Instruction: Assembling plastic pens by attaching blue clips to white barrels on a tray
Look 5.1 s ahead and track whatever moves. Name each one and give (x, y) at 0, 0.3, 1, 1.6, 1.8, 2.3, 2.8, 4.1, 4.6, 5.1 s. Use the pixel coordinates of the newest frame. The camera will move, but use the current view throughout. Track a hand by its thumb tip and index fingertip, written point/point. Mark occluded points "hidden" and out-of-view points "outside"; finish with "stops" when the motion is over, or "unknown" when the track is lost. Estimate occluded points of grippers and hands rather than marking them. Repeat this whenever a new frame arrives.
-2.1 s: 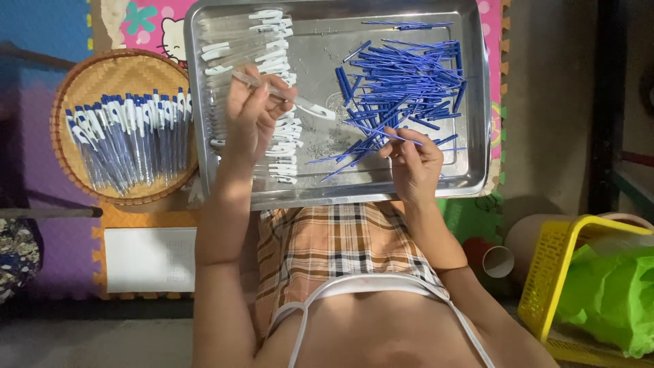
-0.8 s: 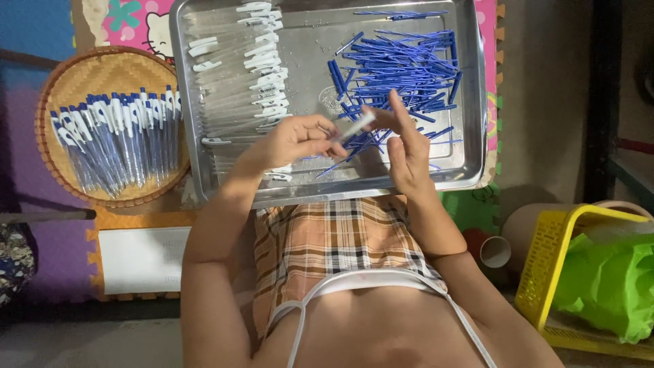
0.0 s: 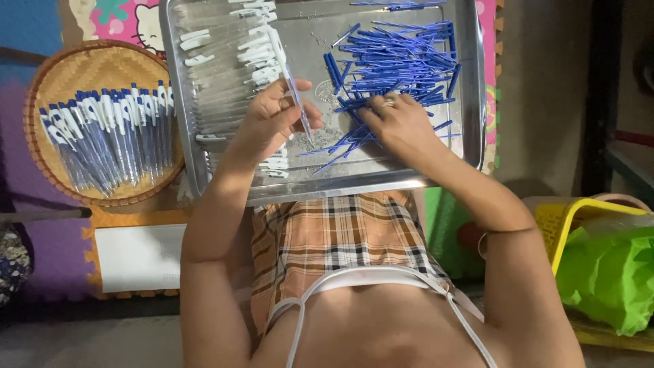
clear pen barrel with white clip: (290, 84) (296, 86) (328, 168) (330, 176) (330, 177) (330, 177) (328, 169) (333, 169) (333, 182) (358, 186)
blue pen push button: hidden hidden (390, 144) (387, 138) (376, 142) (374, 139) (364, 131) (363, 133) (373, 148) (403, 138)
left hand: (299, 107)/(307, 84) (304, 109)/(313, 87) (312, 184)/(326, 185) (311, 191)/(338, 185) (312, 192)/(337, 185) (310, 192)/(336, 187) (313, 184)/(336, 177) (321, 181)/(345, 170) (308, 200)/(344, 198) (340, 203)/(372, 188)
right hand: (369, 116)/(363, 114) (356, 117)/(365, 107) (395, 142)/(388, 125) (389, 134)/(399, 125) (379, 136)/(390, 128) (372, 143)/(373, 116) (368, 125)/(353, 115) (367, 127)/(359, 128) (375, 146)/(365, 144) (412, 120)/(406, 120)

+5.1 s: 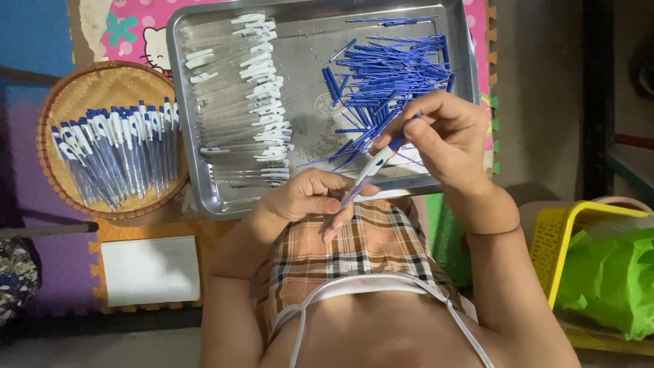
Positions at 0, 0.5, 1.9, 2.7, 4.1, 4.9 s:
clear pen barrel with white clip: (357, 188) (366, 186) (371, 185) (378, 169) hidden hidden
blue pen push button: (400, 140) (403, 127) hidden (392, 142) hidden hidden
left hand: (339, 206)/(371, 191) (347, 205)/(381, 186) (353, 210)/(387, 185) (363, 189)/(371, 167) (127, 152)/(108, 142) (309, 119)/(316, 104)
right hand: (407, 123)/(402, 123) (398, 129)/(395, 132) (400, 158)/(368, 126) (411, 129)/(367, 161) (376, 158)/(371, 140) (371, 158)/(364, 148)

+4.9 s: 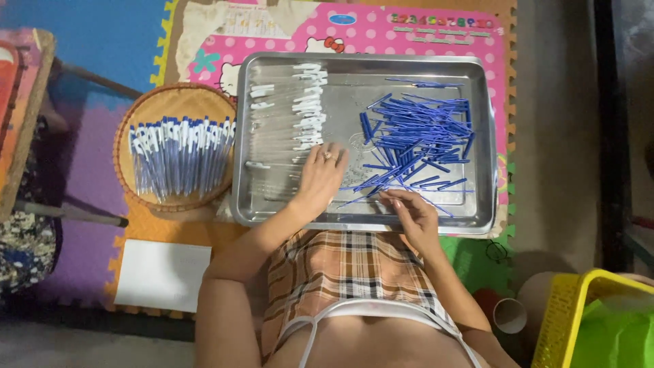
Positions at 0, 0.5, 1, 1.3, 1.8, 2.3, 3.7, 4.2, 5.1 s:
tiny metal spring: hidden hidden (368, 145) (369, 151) (369, 162) (375, 165) (381, 176) hidden hidden
thin blue ink refill: hidden hidden hidden hidden hidden (439, 180) (421, 191) (408, 181) (411, 178)
left hand: (340, 161)/(349, 148) (338, 164)/(337, 166) (360, 152)/(367, 146) (361, 165)/(364, 160) (363, 161)/(368, 160) (368, 169)/(373, 166) (370, 181)/(376, 176) (375, 181)/(376, 164) (266, 111)/(273, 96)
right hand: (394, 201)/(388, 191) (393, 202)/(385, 194) (407, 178)/(400, 169) (428, 95)/(422, 95) (428, 86)/(423, 86) (417, 182)/(413, 176) (396, 182)/(396, 174) (390, 183)/(385, 177) (403, 180)/(402, 173)

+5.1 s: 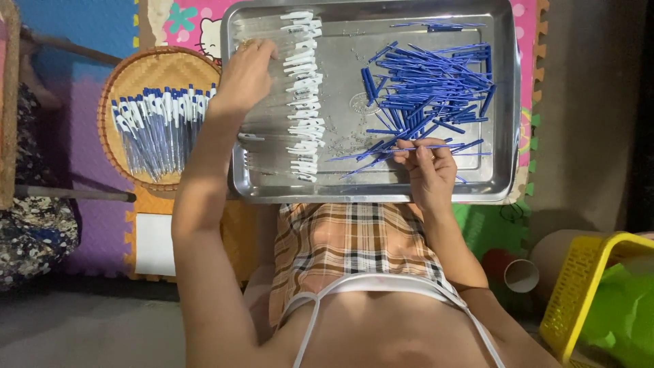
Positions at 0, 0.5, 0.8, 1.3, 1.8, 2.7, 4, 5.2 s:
thin blue ink refill: (431, 148) (428, 147) (430, 146) (430, 142) (431, 144) (357, 161) hidden hidden
clear pen barrel with white clip: hidden hidden hidden (284, 67) (347, 166) (337, 183) (353, 171) (374, 192)
blue pen push button: hidden hidden hidden hidden hidden hidden (384, 175) (400, 172)
left hand: (266, 75)/(272, 56) (291, 66)/(292, 57) (285, 54)/(289, 52) (285, 72)/(289, 43) (350, 173)/(364, 150) (337, 188)/(345, 176) (370, 185)/(370, 175) (378, 199)/(386, 203)
right hand: (421, 151)/(420, 143) (419, 151)/(417, 143) (419, 151)/(418, 141) (424, 147)/(422, 139) (429, 147)/(426, 141) (350, 170)/(362, 134) (399, 176)/(395, 171) (424, 168)/(410, 163)

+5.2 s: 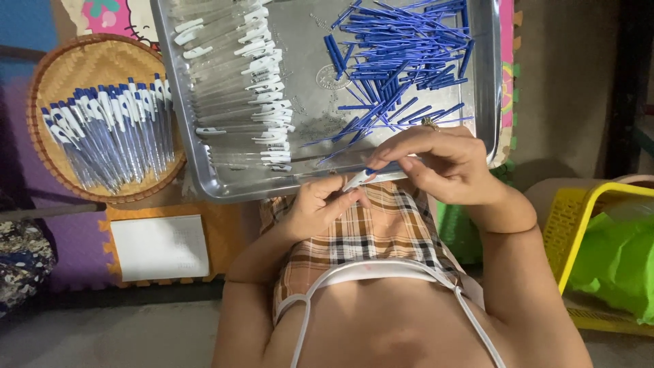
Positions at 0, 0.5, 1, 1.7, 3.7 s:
clear pen barrel with white clip: (353, 185) (356, 183) (361, 179) (365, 180) hidden
blue pen push button: (376, 169) (377, 154) (377, 140) (380, 143) hidden
left hand: (357, 194)/(367, 196) (362, 193)/(375, 187) (365, 197)/(383, 178) (368, 198)/(387, 180) (104, 134)/(78, 117)
right hand: (402, 161)/(386, 157) (380, 166)/(357, 160) (385, 151)/(367, 123) (387, 142)/(374, 133) (401, 150)/(407, 103)

